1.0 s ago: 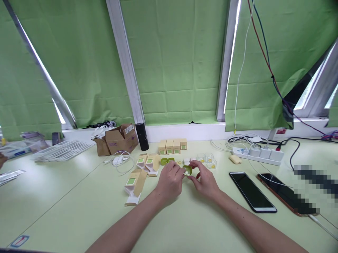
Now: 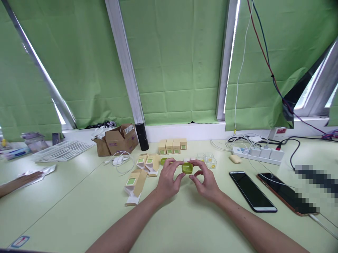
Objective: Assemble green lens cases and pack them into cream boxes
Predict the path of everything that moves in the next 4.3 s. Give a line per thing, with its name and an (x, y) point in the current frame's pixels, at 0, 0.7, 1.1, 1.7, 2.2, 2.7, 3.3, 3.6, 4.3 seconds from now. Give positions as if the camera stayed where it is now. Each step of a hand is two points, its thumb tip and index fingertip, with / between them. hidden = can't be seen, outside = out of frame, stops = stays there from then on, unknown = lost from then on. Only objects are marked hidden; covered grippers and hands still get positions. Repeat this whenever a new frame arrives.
green lens case base: (187, 168) (186, 168) (185, 168) (186, 168) (187, 168) (187, 172) (176, 161) stops
small cream plastic insert: (178, 167) (178, 167) (178, 167) (178, 167) (178, 167) (178, 167) (178, 167) (178, 167) (183, 177)
left hand: (182, 173)/(184, 164) (181, 169)/(182, 164) (180, 167)/(181, 165) (178, 167)/(181, 165) (179, 171)/(183, 163) (180, 176)/(191, 167) (178, 168)/(174, 157) stops
right hand: (192, 175)/(190, 163) (192, 172)/(189, 163) (191, 174)/(188, 163) (190, 175)/(187, 163) (189, 173)/(186, 163) (188, 174)/(185, 166) (190, 179)/(182, 175) (188, 181)/(179, 173) (188, 181)/(182, 181)

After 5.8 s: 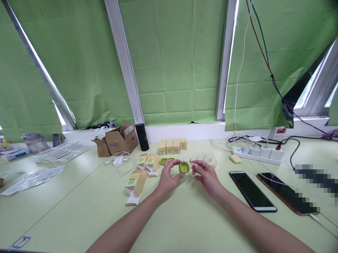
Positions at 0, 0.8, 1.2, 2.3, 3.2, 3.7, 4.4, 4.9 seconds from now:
green lens case base: (184, 167) (185, 169) (186, 169) (187, 173) (188, 174) (186, 171) stops
small cream plastic insert: (192, 165) (191, 167) (190, 169) (189, 172) hidden hidden hidden hidden
left hand: (183, 174)/(181, 163) (184, 176)/(183, 165) (184, 176)/(184, 165) (185, 178)/(187, 167) (187, 179)/(188, 168) (184, 176)/(186, 166) (183, 172)/(184, 165) (185, 170)/(185, 172)
right hand: (194, 164)/(193, 164) (191, 169)/(191, 167) (191, 170)/(191, 169) (193, 172)/(188, 171) (193, 173)/(188, 175) (193, 173)/(186, 171) (194, 174)/(188, 162) (193, 175)/(188, 164)

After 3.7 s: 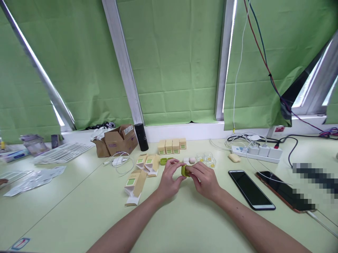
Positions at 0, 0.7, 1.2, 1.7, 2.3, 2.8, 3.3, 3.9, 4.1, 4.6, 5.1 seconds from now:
left hand: (183, 176)/(185, 165) (182, 171)/(183, 165) (184, 170)/(184, 171) (184, 170)/(184, 173) (184, 170)/(183, 172) stops
right hand: (192, 173)/(185, 170) (193, 173)/(187, 162) stops

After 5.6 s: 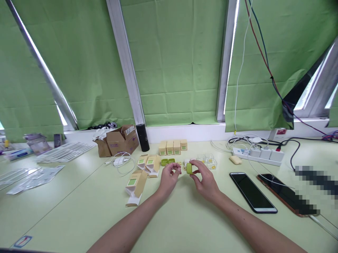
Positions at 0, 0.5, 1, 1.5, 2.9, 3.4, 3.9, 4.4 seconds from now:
left hand: (181, 168)/(180, 168) (186, 176)/(186, 164) (185, 175)/(186, 165) (185, 175)/(186, 165) (186, 173)/(185, 162) (182, 167)/(183, 168) (181, 170)/(182, 162) (184, 176)/(187, 163)
right hand: (194, 174)/(189, 163) (192, 176)/(187, 165) (193, 175)/(184, 170) (193, 175)/(184, 169) (193, 173)/(187, 166) (190, 177)/(189, 162) (190, 175)/(188, 164) (189, 176)/(189, 168)

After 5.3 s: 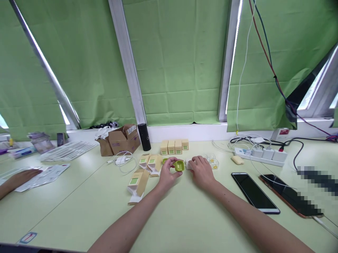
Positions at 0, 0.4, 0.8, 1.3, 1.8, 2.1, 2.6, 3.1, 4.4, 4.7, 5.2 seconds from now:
green lens case base: (180, 166) (179, 165) (178, 163) (179, 164) (179, 164) (179, 165) (179, 165) (182, 166) (187, 170) stops
white cylindrical lens holder: (189, 166) (188, 165) (194, 161) (194, 164) (195, 164) (196, 166) (194, 166) (191, 166) stops
left hand: (182, 173)/(177, 162) (182, 172)/(177, 161) (182, 170)/(174, 160) (183, 171)/(176, 161) (183, 171)/(176, 161) (183, 171)/(176, 162) (182, 171)/(177, 161) (183, 174)/(182, 162) (188, 177)/(187, 166) (188, 176)/(188, 164) (187, 174)/(189, 162)
right hand: (194, 169)/(190, 165) (191, 167)/(188, 165) (194, 159)/(191, 161) (196, 164)/(193, 163) (197, 165)/(195, 162) (195, 166)/(195, 163) (193, 168)/(193, 162) stops

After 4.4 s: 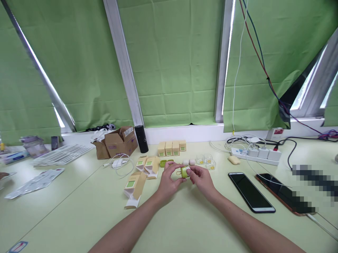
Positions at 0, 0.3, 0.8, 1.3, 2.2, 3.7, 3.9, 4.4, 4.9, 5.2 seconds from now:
green lens case base: (184, 172) (185, 171) (184, 171) (183, 165) (182, 169) (182, 170) (182, 170) (182, 169) (183, 170) (184, 168)
left hand: (185, 179)/(184, 168) (185, 177)/(185, 165) (184, 176)/(186, 163) (182, 170)/(181, 159) (186, 172)/(186, 164) (188, 173)/(187, 165) (189, 173)/(186, 164) (188, 172)/(186, 164) (187, 173)/(184, 161) (180, 167)/(179, 160)
right hand: (187, 169)/(185, 172) (187, 168)/(185, 165) (188, 168)/(188, 167) (186, 173)/(187, 165) (188, 175)/(182, 168) (190, 176)/(183, 168) (190, 175)/(183, 168) (189, 175)/(182, 167) (190, 174)/(186, 165) (189, 171)/(189, 163)

